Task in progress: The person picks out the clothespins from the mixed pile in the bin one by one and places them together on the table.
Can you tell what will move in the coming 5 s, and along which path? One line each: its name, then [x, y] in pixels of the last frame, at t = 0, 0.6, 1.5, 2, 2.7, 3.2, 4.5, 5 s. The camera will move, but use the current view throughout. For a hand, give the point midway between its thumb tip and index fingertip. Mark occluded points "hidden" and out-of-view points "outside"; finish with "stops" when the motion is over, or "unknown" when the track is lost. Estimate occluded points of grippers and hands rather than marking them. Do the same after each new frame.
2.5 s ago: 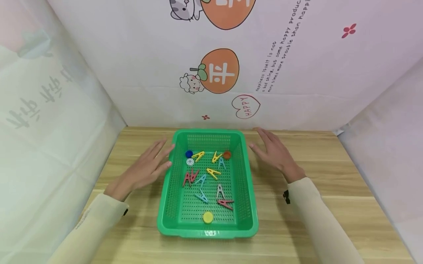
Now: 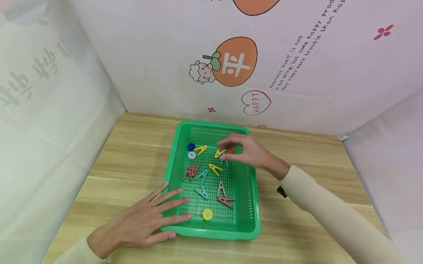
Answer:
right hand: [223, 153] [215, 159] [198, 165] [195, 165] [195, 164] [195, 167] [200, 172] [203, 170]

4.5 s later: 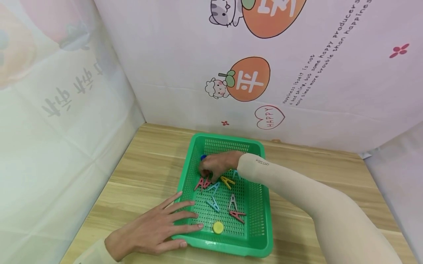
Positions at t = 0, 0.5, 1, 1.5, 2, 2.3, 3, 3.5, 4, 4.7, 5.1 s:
red clothespin: [206, 183] [207, 181] [206, 174] [215, 168] [227, 163] [234, 160] [254, 158] [268, 161] [285, 167] [293, 176] [297, 177]
right hand: [213, 182] [215, 180] [213, 175] [223, 168] [235, 164] [242, 162] [262, 161] [277, 164] [294, 171] [301, 180] [304, 181]

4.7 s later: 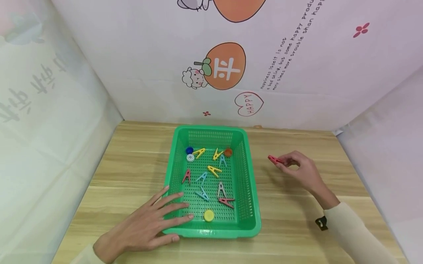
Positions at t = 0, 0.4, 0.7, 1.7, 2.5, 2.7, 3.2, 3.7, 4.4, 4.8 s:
red clothespin: [275, 160] [278, 161] [276, 164] [273, 169] [272, 171] [272, 171] [271, 171] [269, 175] stops
right hand: [282, 164] [285, 164] [283, 167] [278, 172] [275, 175] [275, 175] [277, 173] [279, 163] [258, 152] [246, 153]

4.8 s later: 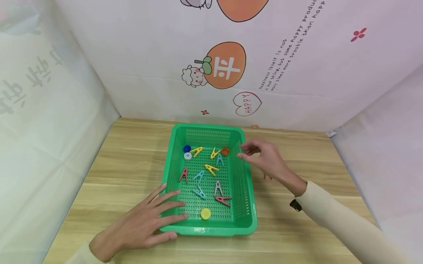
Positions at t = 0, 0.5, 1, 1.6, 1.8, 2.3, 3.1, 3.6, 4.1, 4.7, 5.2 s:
right hand: [244, 152] [228, 158] [221, 161] [212, 160] [212, 161] [214, 166] [219, 170] [218, 170] [219, 171] [219, 171] [215, 168]

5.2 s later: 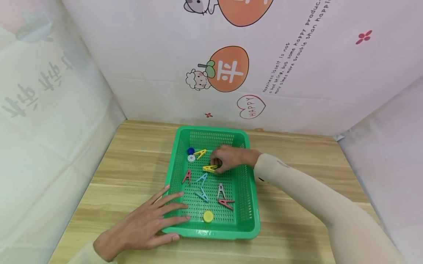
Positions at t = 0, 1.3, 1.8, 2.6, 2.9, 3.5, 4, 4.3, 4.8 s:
yellow clothespin: [210, 169] [220, 160] [233, 158] [253, 154] [266, 155] [279, 161] [285, 167] [285, 170] [285, 172]
right hand: [218, 171] [228, 161] [241, 160] [262, 158] [273, 160] [285, 166] [291, 172] [291, 175] [290, 177]

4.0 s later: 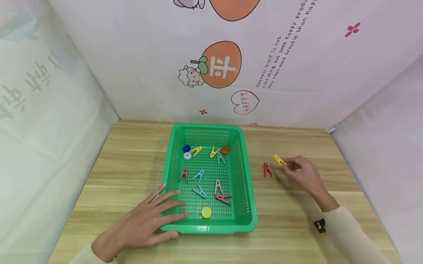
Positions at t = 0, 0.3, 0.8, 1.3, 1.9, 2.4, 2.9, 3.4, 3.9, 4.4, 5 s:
yellow clothespin: [280, 161] [280, 164] [280, 166] [279, 169] [279, 168] [280, 168] [279, 170] [278, 171] [278, 171] hidden hidden
right hand: [286, 166] [286, 169] [286, 171] [285, 173] [283, 173] [284, 173] [288, 168] [283, 157] [266, 151] [247, 147] [223, 152]

